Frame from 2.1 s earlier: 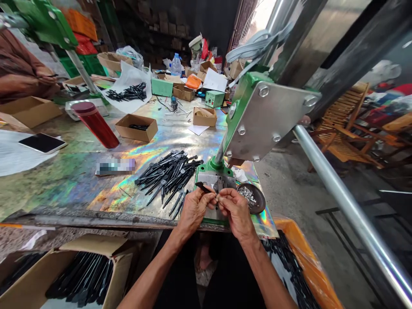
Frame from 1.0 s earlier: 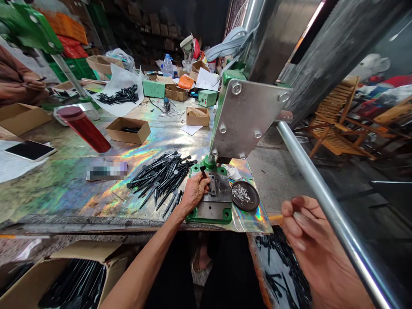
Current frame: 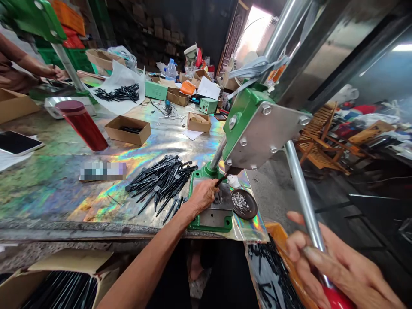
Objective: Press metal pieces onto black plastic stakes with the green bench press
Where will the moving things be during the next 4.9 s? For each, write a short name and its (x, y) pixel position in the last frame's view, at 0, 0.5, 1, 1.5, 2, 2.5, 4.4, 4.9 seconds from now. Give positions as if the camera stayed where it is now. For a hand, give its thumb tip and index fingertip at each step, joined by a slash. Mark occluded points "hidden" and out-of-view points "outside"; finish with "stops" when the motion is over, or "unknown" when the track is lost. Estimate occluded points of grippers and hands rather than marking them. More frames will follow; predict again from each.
steel press lever with red grip: (310, 219) (285, 209) (276, 202) (276, 198) (292, 215) (289, 209) hidden hidden
black plastic stake: (218, 183) (219, 184) (218, 185) (218, 182) (219, 185) (221, 184) (176, 213) hidden
left hand: (216, 189)/(220, 188) (217, 190)/(221, 188) (216, 189)/(220, 188) (215, 189)/(219, 188) (217, 191)/(218, 188) (218, 190)/(218, 188) (173, 216)/(175, 215) (161, 208)/(164, 206)
right hand: (300, 248)/(287, 219) (263, 222)/(263, 217) (258, 214)/(260, 213) (262, 216)/(263, 215) (271, 228)/(270, 217) (268, 232)/(270, 218) unknown

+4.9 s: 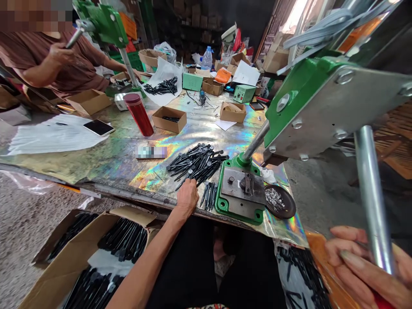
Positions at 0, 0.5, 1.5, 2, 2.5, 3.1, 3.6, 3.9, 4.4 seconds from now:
black plastic stake: hidden hidden (196, 185) (193, 186) (220, 196) (226, 203) (226, 203) (226, 202) (235, 181)
left hand: (193, 188)/(196, 187) (195, 186)/(195, 186) (200, 192)/(199, 191) (202, 191)/(198, 193) (232, 200)/(225, 200) (238, 203)/(232, 205) (239, 203)/(232, 206) (239, 203)/(231, 202) (245, 182)/(239, 182)

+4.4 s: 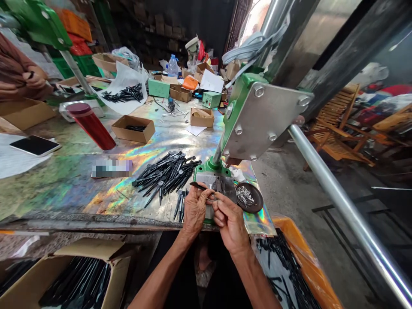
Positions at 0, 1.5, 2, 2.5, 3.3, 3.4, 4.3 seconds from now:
steel press lever with red grip: (348, 210) hidden (293, 208) (285, 199) (295, 205) (295, 203) (298, 202)
black plastic stake: (203, 189) (218, 177) (220, 177) (224, 178) (222, 175) (223, 175) (184, 199)
left hand: (212, 188)/(208, 188) (215, 182)/(220, 181) (218, 183)/(223, 179) (220, 183)/(224, 179) (219, 184)/(221, 180) (219, 184)/(221, 180) (186, 209)/(185, 206)

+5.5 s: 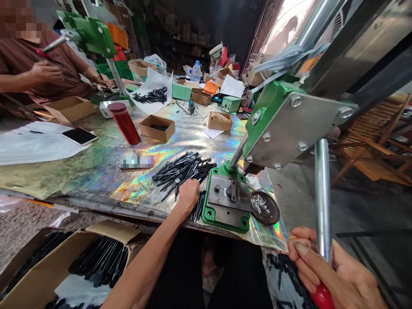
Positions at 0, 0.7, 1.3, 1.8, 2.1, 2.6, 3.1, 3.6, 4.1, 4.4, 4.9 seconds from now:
steel press lever with red grip: (324, 219) (397, 239) stops
black plastic stake: hidden hidden (183, 209) (190, 217) (196, 216) (204, 215) (215, 211) (215, 216) (216, 218) (215, 206) (222, 188)
left hand: (193, 187)/(195, 187) (190, 191)/(187, 195) (190, 220)/(187, 215) (206, 228)/(199, 222) (210, 224)/(206, 221) (219, 225)/(215, 221) (231, 218)/(225, 214) (229, 222)/(224, 217) (228, 221)/(224, 219) (226, 208)/(226, 206) (232, 192)/(229, 191)
right hand: (293, 237)/(291, 230) (331, 216)/(303, 227) (261, 208)/(257, 207) (264, 206)/(263, 209) (265, 207)/(262, 209) (264, 206)/(263, 206) (246, 218)/(245, 223) (237, 221)/(236, 226) (236, 220)/(234, 224) (235, 216)/(232, 210) (240, 214)/(236, 205)

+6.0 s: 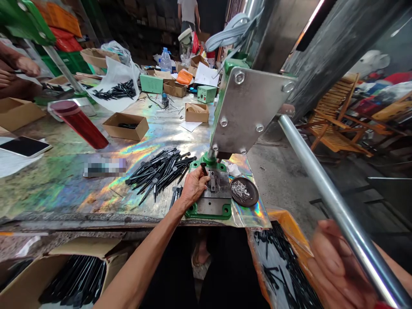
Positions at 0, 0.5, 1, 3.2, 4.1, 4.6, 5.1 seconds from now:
steel press lever with red grip: (336, 208) (304, 206) (267, 204) hidden (285, 196) (285, 195) (341, 209)
black plastic stake: (205, 173) (211, 173) (215, 171) (173, 189) hidden hidden hidden
left hand: (209, 178)/(209, 177) (209, 179)/(214, 177) (210, 180)/(215, 176) (173, 198)/(175, 197) (174, 190)/(176, 188) (182, 179)/(184, 180) (172, 184)/(170, 188)

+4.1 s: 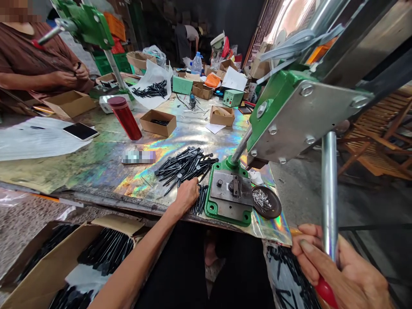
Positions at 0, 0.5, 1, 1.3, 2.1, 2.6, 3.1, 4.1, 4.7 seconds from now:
steel press lever with red grip: (330, 213) (329, 212) (411, 240) stops
black plastic stake: hidden hidden hidden (182, 186) (192, 216) (199, 220) (207, 218) (207, 207) (207, 206)
left hand: (197, 187)/(198, 185) (205, 177)/(205, 179) (199, 181)/(196, 184) (186, 198)/(179, 198) (204, 232)/(200, 224) (214, 232)/(207, 227) (226, 229)/(217, 227) (220, 210)/(216, 211) (222, 212)/(218, 212)
right hand: (301, 238)/(301, 227) (302, 233)/(297, 228) outside/(360, 275) (281, 204)/(275, 205) (262, 200)/(260, 201) (266, 200)/(262, 202) (266, 197)/(264, 202) (229, 222)/(226, 213) (227, 222)/(225, 210)

